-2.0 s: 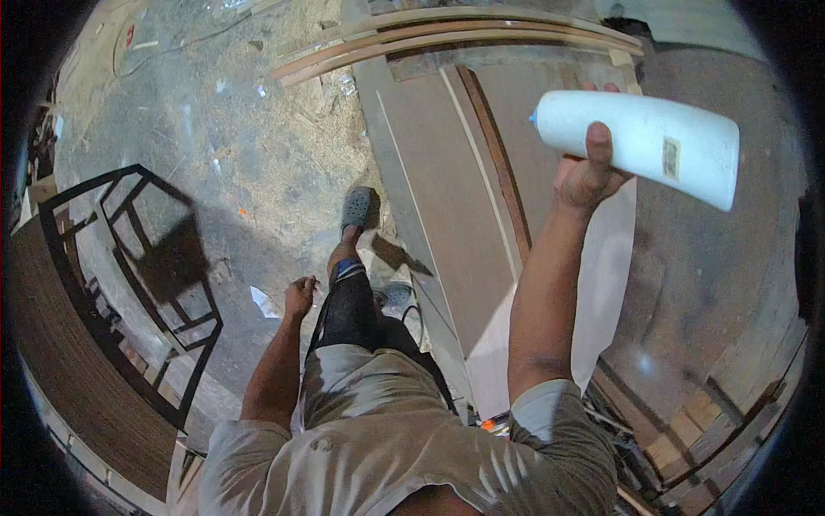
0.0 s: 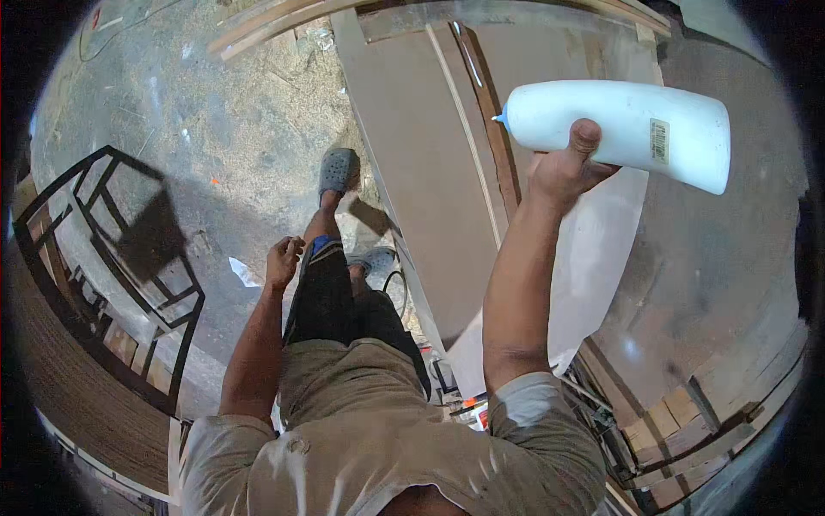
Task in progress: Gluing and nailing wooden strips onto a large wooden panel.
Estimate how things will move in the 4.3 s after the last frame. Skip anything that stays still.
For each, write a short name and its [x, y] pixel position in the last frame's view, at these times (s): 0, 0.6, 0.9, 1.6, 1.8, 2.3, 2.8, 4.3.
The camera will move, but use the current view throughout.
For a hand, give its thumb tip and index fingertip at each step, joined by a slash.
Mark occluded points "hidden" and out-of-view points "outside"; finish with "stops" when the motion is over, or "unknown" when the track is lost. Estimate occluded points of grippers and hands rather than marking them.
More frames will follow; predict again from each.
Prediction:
white glue bottle with blue nozzle: [616, 126] [609, 239] [599, 286] [572, 355] [568, 369] [556, 388] [551, 391] [593, 58]
left hand: [295, 236]/[302, 245] [307, 245]/[309, 253] [316, 250]/[313, 255] [343, 269]/[333, 269] [352, 278]/[339, 273] [348, 272]/[343, 271] [359, 278]/[353, 271] [342, 262]/[344, 269]
right hand: [591, 125]/[627, 112] [590, 248]/[618, 227] [582, 294]/[606, 274] [564, 359]/[576, 349] [562, 370]/[571, 364] [555, 386]/[559, 385] [550, 387]/[554, 390] [523, 59]/[591, 51]

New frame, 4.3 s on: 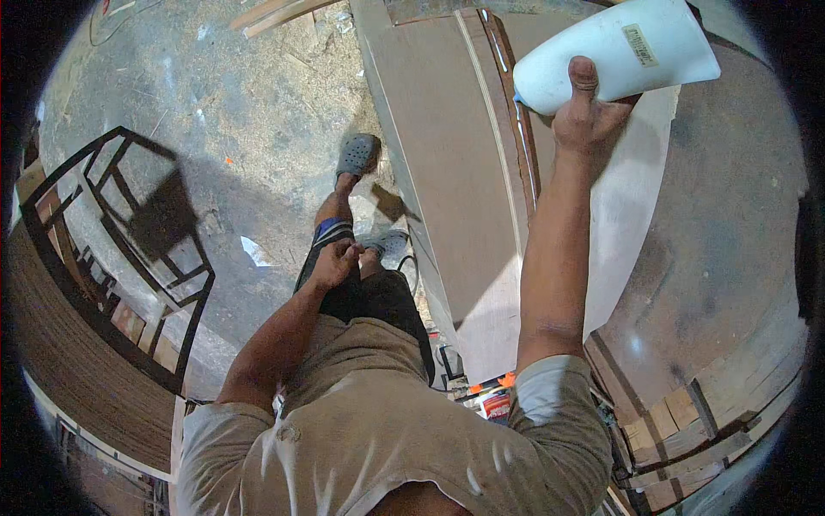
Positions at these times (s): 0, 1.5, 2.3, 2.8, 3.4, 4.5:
white glue bottle with blue nozzle: [616, 55] [625, 99] [611, 300] [588, 365] [568, 393] [582, 383]
left hand: [358, 246]/[359, 253] [362, 244]/[365, 251] [372, 270]/[368, 268] [370, 282]/[364, 277] [374, 290]/[363, 281] [365, 287]/[356, 280]
right hand: [549, 52]/[614, 48] [604, 101]/[653, 94] [591, 282]/[618, 263] [575, 343]/[591, 332] [562, 372]/[570, 372] [579, 361]/[588, 355]

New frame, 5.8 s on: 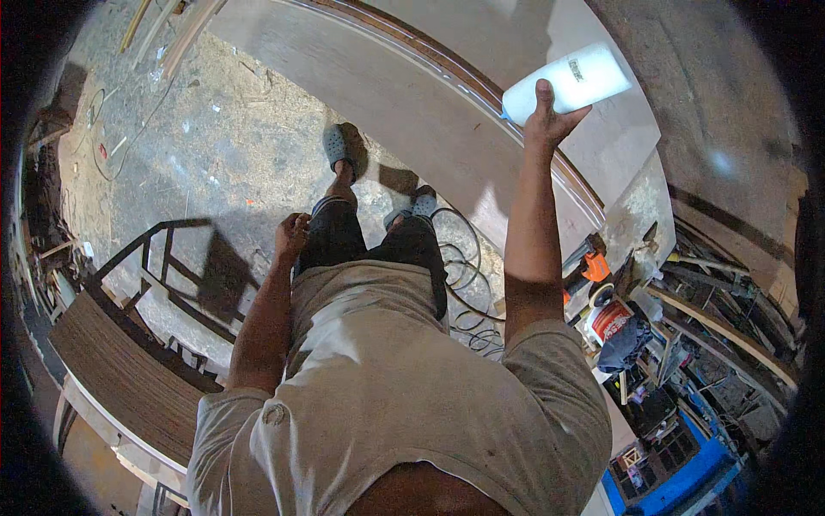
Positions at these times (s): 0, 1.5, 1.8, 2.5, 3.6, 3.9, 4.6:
white glue bottle with blue nozzle: [566, 85] [641, 266] [643, 277] stops
long pale wooden strip: [462, 85] [462, 85] [462, 85] [454, 91] [414, 113] [374, 125] [229, 167]
left hand: [305, 215]/[308, 218] [320, 193]/[322, 193] [328, 184]/[332, 184] [324, 189]/[328, 190] [243, 79]/[268, 78] [131, 136]/[136, 106] [75, 254]/[54, 261]
right hand: [543, 80]/[583, 88] [641, 266]/[638, 255] [633, 275]/[636, 269] [564, 223]/[577, 215] [565, 355]/[569, 346] [533, 383]/[555, 383] [532, 393]/[539, 410]

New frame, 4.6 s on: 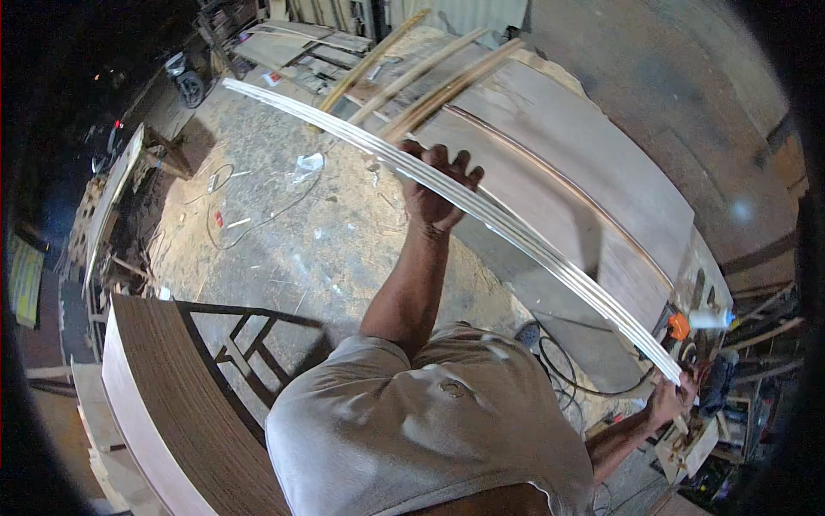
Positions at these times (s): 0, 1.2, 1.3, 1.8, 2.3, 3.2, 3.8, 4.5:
long pale wooden strip: [477, 206] [556, 249] [557, 251] [556, 252] [549, 257] [560, 259] [563, 265] [568, 246]
left hand: [409, 163]/[404, 144] [546, 231]/[530, 235] [546, 233]/[530, 237] [549, 233]/[532, 238] [538, 238]/[522, 237] [597, 270]/[597, 258] [576, 289]/[591, 277] [587, 281]/[598, 273]
right hand: [669, 374]/[680, 376] [647, 344]/[645, 345] [647, 343]/[644, 345] [648, 341]/[646, 344] [642, 348]/[638, 346] [638, 340]/[632, 342] [637, 341]/[631, 345] [640, 344]/[638, 345]

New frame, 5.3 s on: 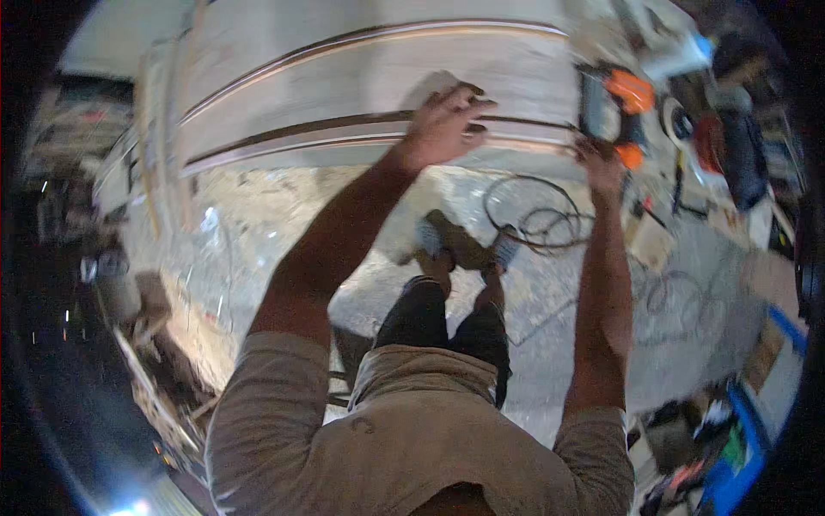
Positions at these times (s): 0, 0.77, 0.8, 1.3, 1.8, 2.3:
long pale wooden strip: [387, 132] [435, 132] [433, 132] [449, 123] [459, 121] [460, 122]
left hand: [490, 136]/[497, 107] [513, 139]/[529, 122] [514, 139]/[528, 121] [516, 138]/[527, 118] [520, 140]/[535, 123] [522, 141]/[539, 124]
right hand: [587, 145]/[583, 143] [587, 139]/[585, 139] [582, 135]/[582, 138] [584, 143]/[580, 149] [598, 152]/[592, 164] [593, 163]/[578, 144]

